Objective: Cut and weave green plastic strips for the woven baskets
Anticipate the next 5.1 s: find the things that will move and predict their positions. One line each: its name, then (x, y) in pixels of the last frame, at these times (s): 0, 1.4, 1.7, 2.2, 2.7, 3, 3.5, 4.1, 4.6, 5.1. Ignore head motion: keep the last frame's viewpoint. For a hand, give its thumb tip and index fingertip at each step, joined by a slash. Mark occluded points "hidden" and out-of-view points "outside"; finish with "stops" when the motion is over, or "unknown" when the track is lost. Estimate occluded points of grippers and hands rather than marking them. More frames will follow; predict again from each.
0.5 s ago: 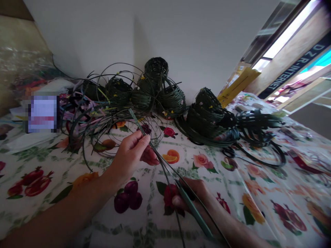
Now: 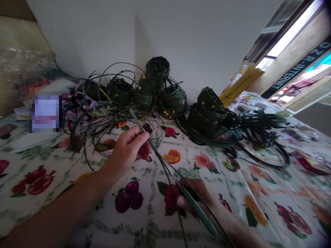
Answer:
right hand: (175, 199)/(179, 206) (176, 201)/(188, 205) (177, 201)/(184, 202) (176, 199)/(186, 204) (175, 197)/(180, 204) (174, 199)/(178, 204) (175, 197)/(182, 204) (171, 198)/(177, 204) (172, 197)/(180, 205) (173, 195)/(183, 203)

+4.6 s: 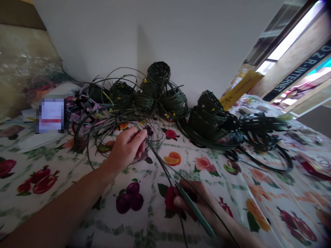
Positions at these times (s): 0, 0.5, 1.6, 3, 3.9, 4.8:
left hand: (149, 131)/(144, 143) (151, 134)/(145, 148) (150, 133)/(147, 146) (152, 136)/(149, 149) stops

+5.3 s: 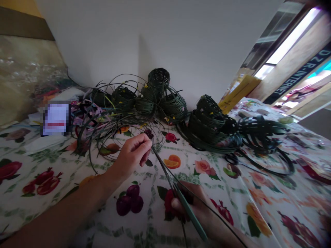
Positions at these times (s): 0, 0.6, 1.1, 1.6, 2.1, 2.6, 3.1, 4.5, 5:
green-handled scissors: (178, 194) (178, 194) (179, 193) (180, 190) (179, 188) (179, 188) (179, 188) (180, 186) (179, 185)
long green plastic strip: (163, 163) (164, 166) (165, 165) (168, 164) (170, 164) (170, 165) (170, 166) (175, 166) (174, 166)
left hand: (153, 143)/(149, 153) (154, 145)/(150, 155) (154, 144)/(150, 157) (157, 144)/(154, 157) (162, 152)/(161, 158) (164, 157)/(162, 163) (164, 157)/(162, 164) (162, 151)/(161, 154) (163, 153)/(162, 156)
right hand: (171, 200)/(178, 208) (171, 200)/(176, 211) (171, 198)/(176, 207) (171, 196)/(180, 205) (171, 191)/(182, 201) (170, 191)/(180, 201) (170, 192)/(178, 204) (172, 188)/(185, 194) (172, 190)/(185, 195)

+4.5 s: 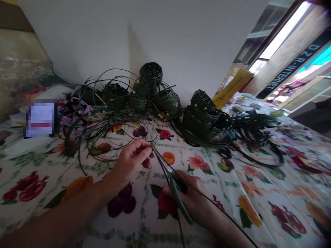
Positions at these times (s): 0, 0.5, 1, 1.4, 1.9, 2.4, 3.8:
green-handled scissors: (173, 183) (172, 183) (170, 181) (172, 174) (173, 176) (175, 177) (176, 175)
long green plastic strip: (167, 163) (166, 164) (169, 169) (204, 174) (221, 189) (222, 210) (221, 211)
thin green plastic strip: hidden hidden hidden (181, 207) (124, 190) hidden hidden
left hand: (153, 149)/(153, 152) (154, 151)/(153, 154) (153, 149)/(151, 151) (150, 143)/(148, 145) (140, 136)/(137, 136) (158, 152)/(156, 157) (89, 51)/(102, 66)
right hand: (164, 186)/(178, 191) (165, 188)/(178, 192) (164, 181)/(177, 190) (165, 176)/(175, 183) (166, 177)/(175, 183) (168, 179)/(176, 185) (169, 176)/(174, 182)

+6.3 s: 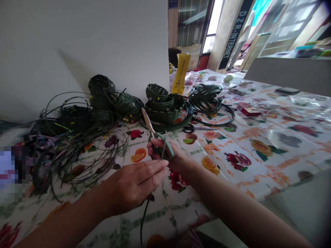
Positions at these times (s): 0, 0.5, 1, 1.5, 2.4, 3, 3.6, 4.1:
green-handled scissors: hidden (158, 132) (159, 133) (159, 131) (164, 130) (162, 132) stops
long green plastic strip: (150, 194) (140, 202) (138, 169) (120, 180) (135, 184) (139, 188) (141, 190) (143, 190)
left hand: (154, 180)/(169, 173) (139, 189)/(156, 183) (143, 166)/(144, 157) (140, 153)/(141, 153) (146, 170)/(144, 172) (150, 168)/(152, 161) (151, 172)/(155, 168) (152, 173)/(152, 173)

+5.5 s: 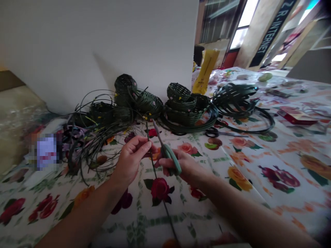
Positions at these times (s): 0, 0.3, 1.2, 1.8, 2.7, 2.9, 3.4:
green-handled scissors: (165, 149) (162, 156) (161, 155) (162, 153) (163, 154) (162, 153) (158, 160)
long green plastic strip: (155, 176) (158, 176) (169, 186) (170, 186) (166, 180) (165, 179) (165, 187)
left hand: (153, 143)/(152, 145) (153, 142)/(151, 142) (142, 131)/(142, 135) (145, 138)/(148, 143) (150, 145)/(149, 149) (155, 149)/(154, 153) (136, 134)/(134, 137)
right hand: (160, 161)/(160, 161) (157, 170)/(158, 170) (157, 171)/(157, 167) (158, 168)/(158, 165) (159, 170)/(159, 167) (158, 170)/(158, 165) (159, 179)/(157, 174)

